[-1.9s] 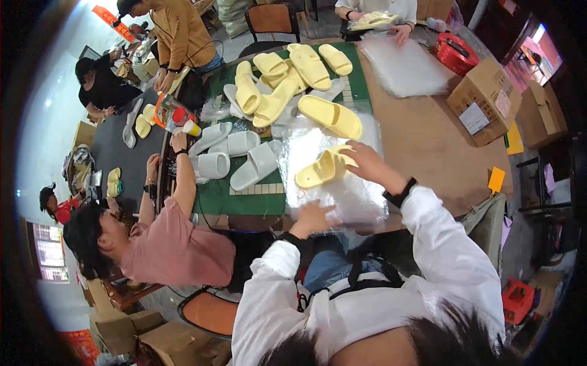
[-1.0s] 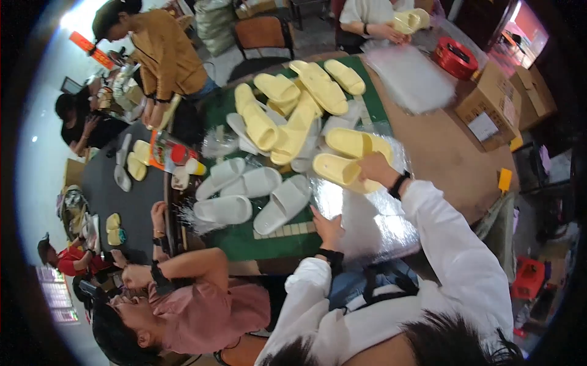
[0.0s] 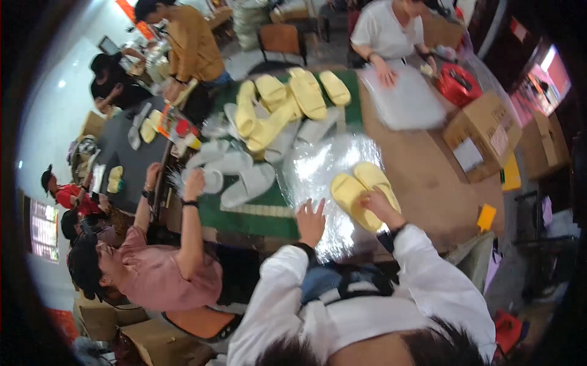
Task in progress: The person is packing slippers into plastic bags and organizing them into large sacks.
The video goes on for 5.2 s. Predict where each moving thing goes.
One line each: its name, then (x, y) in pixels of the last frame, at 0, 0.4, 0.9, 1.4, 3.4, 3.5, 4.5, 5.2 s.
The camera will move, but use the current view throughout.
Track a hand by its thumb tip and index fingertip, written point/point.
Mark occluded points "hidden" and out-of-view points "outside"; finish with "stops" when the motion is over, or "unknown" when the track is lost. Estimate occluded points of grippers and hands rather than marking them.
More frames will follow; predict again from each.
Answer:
pair of yellow slippers: (365, 196) (365, 200) (385, 210) (391, 255) (425, 194) stops
clear plastic bag: (332, 192) (340, 194) (340, 194) (340, 194) (334, 196) (341, 193) (346, 190) (346, 195)
left hand: (322, 216)/(322, 201) (335, 248)/(342, 238) (343, 247)/(344, 229) (348, 245)/(355, 229) (347, 246)/(353, 239) (347, 247)/(352, 239) (335, 246)/(344, 238) (342, 247)/(347, 236)
right hand: (368, 191)/(365, 188) (361, 207)/(364, 200) (395, 210)/(389, 203) (404, 258)/(397, 254) (380, 156)/(377, 157) (380, 171)/(378, 170) (370, 253)/(367, 232) (401, 211)/(411, 197)

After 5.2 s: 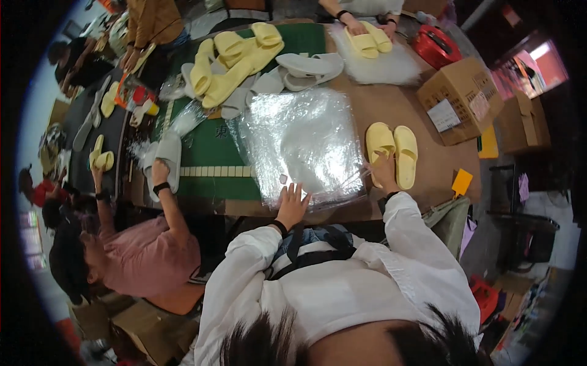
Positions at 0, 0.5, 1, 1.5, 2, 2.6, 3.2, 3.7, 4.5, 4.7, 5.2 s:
pair of yellow slippers: (393, 155) (389, 150) (389, 156) (342, 215) (344, 213) (342, 201) (342, 172) (347, 147) (343, 141) (318, 146) (314, 149)
clear plastic bag: (303, 148) (304, 150) (304, 150) (304, 150) (309, 145) (298, 146) (297, 146) (327, 143) (318, 145) (305, 148) (314, 152)
left hand: (304, 205)/(309, 194) (300, 207)/(302, 195) (298, 204)/(300, 197) (301, 182)/(303, 172) (305, 179)/(304, 176) (314, 187)/(311, 177) (326, 189)/(341, 177) (330, 205)/(352, 203) (335, 210)/(351, 204) (328, 209)/(344, 203) (314, 212)/(316, 201)
right hand: (366, 166)/(376, 152) (385, 153)/(389, 147) (392, 159)/(393, 155) (368, 219)/(355, 212) (357, 217)/(348, 212) (355, 199)/(352, 199) (341, 185)/(345, 181) (349, 155)/(354, 151) (334, 146)/(344, 137) (332, 161)/(336, 146) (327, 186)/(338, 170)

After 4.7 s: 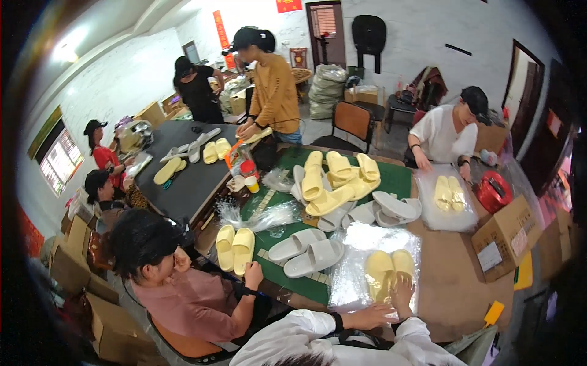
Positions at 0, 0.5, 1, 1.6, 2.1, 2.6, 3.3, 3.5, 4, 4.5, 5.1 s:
pair of yellow slippers: (390, 274) (386, 275) (386, 275) (386, 275) (386, 275) (386, 275) (389, 270) (389, 274) (386, 273) (391, 276) (444, 246)
clear plastic bag: (385, 272) (384, 278) (384, 278) (382, 276) (381, 277) (383, 276) (386, 276) (386, 279) (385, 277) (391, 279) (445, 250)
left hand: (381, 324)/(397, 321) (366, 325)/(371, 317) (354, 323)/(357, 318) (350, 319)/(352, 316) (351, 321)/(351, 316) (362, 324)/(363, 320) (386, 305)/(385, 303) (378, 312)/(377, 310) (363, 324)/(360, 322) (392, 331)/(391, 327) (354, 324)/(361, 314)
right hand: (393, 288)/(401, 276) (382, 308)/(395, 297) (386, 308)/(392, 305) (387, 309)/(389, 309) (368, 317)/(369, 311) (370, 314)/(370, 308) (381, 310)/(387, 302) (385, 310)/(390, 307) (385, 320)/(387, 322) (387, 301)/(374, 306) (445, 277)/(445, 271)

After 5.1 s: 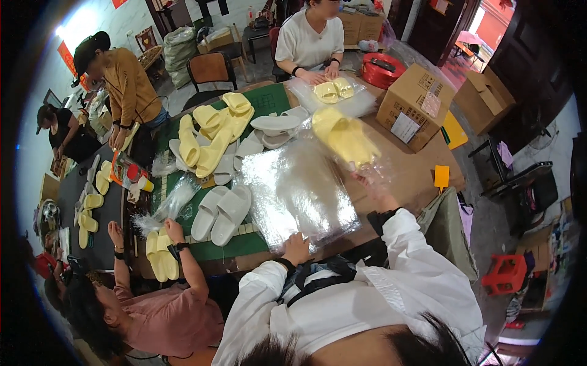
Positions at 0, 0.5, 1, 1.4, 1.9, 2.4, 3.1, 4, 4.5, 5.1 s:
pair of yellow slippers: (346, 137) (372, 157) stops
pair of gray slippers: (222, 213) (222, 213) (222, 213) (222, 213) (222, 213) (226, 213) (232, 194) (289, 194) (294, 192) (296, 191)
clear plastic bag: (349, 141) (374, 163) stops
left hand: (310, 252)/(308, 239) (308, 255)/(309, 238) (303, 254)/(303, 245) (288, 236)/(289, 226) (240, 204)/(217, 214) (243, 203)/(223, 205) (241, 183)/(236, 190) (289, 221)/(289, 212) (296, 232)/(295, 225) (309, 243)/(308, 232)
right hand: (362, 166)/(360, 161) (387, 184)/(379, 184) (302, 228)/(302, 222) (307, 242)/(308, 235) (311, 244)/(311, 235) (315, 246)/(314, 232) (313, 246)/(311, 232) (310, 247)/(309, 234) (314, 244)/(311, 235) (318, 239)/(312, 231)

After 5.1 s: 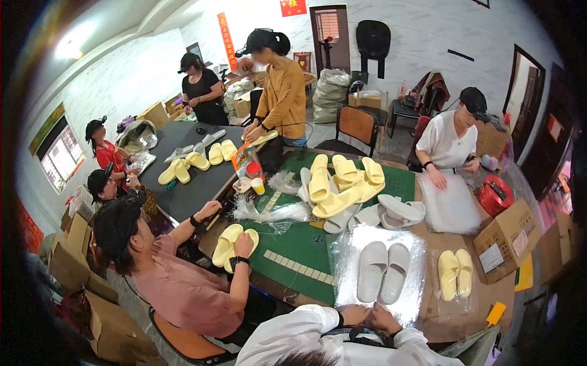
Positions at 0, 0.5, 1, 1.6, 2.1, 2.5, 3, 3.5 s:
pair of gray slippers: (382, 272) (383, 271) (382, 271) (392, 273) (410, 306) (400, 300) (407, 317) (386, 331)
clear plastic bag: (381, 274) (380, 275) (380, 270) (379, 271) (379, 271) (376, 263) (377, 264) (380, 270)
left hand: (364, 318)/(369, 309) (358, 320)/(361, 313) (360, 318)/(363, 311) (363, 318)/(364, 314) (364, 312)/(372, 310) (367, 308)/(372, 302) (368, 310)/(375, 295) (363, 302)/(375, 295)
right hand: (371, 319)/(371, 311) (379, 295)/(387, 281) (377, 276)/(383, 266) (393, 274)/(395, 272) (408, 309)/(411, 302) (400, 306)/(402, 307) (410, 322)/(413, 313) (393, 335)/(391, 331)

